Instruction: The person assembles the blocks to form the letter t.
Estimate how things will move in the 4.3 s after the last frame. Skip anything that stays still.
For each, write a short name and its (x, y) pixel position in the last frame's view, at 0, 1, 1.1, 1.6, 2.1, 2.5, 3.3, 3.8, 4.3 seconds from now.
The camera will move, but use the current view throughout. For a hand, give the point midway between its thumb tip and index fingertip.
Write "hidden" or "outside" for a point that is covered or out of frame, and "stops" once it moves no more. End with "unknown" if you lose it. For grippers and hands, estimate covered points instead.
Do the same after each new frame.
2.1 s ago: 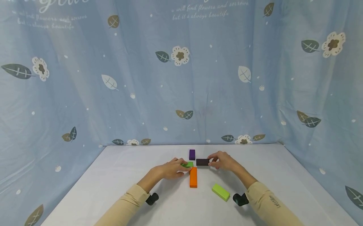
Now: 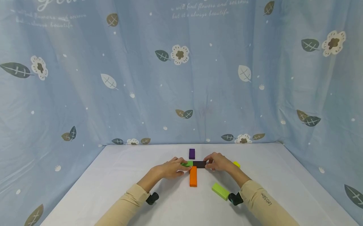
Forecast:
right hand: (203, 166) (203, 162) (204, 161) (200, 156) (194, 154) stops

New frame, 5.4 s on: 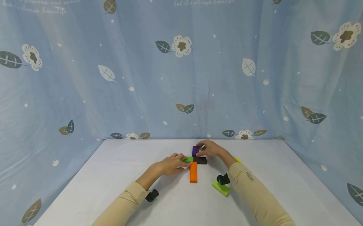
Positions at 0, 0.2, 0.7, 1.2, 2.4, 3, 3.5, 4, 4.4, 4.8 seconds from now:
right hand: (195, 152) (195, 152) (194, 152) (194, 153) (195, 153) (200, 150) (205, 153) (211, 155) (217, 157) (224, 159)

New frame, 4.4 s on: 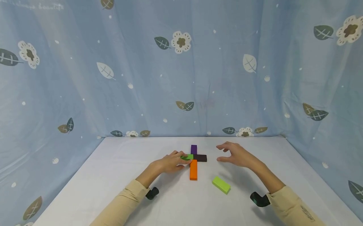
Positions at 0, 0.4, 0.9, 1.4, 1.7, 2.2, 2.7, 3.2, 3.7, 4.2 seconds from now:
right hand: (217, 155) (224, 156) (230, 159) (235, 161) (236, 161) stops

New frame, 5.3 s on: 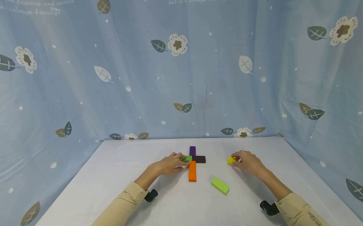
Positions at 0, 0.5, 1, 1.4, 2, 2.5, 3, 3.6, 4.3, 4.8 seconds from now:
small yellow block: (231, 161) (228, 160) (221, 161) (217, 165) (214, 171) (211, 175) (208, 180) (204, 184) (200, 187) (198, 187)
right hand: (233, 163) (229, 162) (221, 163) (217, 168) (213, 176) (212, 179) (208, 185) (203, 189) (199, 191) (197, 191)

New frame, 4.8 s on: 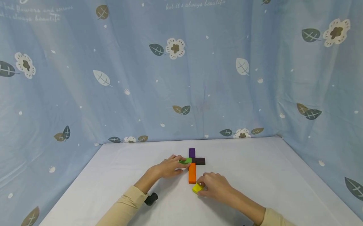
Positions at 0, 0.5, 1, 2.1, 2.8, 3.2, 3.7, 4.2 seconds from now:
right hand: (197, 192) (196, 192) (195, 191) (201, 190) (209, 187) (214, 187) (218, 188) (219, 190)

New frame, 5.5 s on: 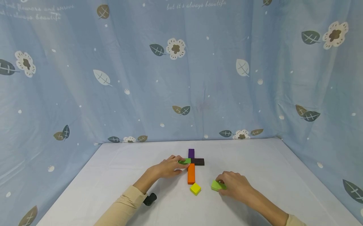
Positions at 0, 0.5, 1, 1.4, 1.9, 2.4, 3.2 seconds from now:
long lime green block: (218, 186) (218, 185) (218, 186) (217, 187) (215, 188) (213, 189) (209, 192)
right hand: (218, 190) (218, 190) (217, 190) (215, 191) (214, 192) (211, 194) (208, 197)

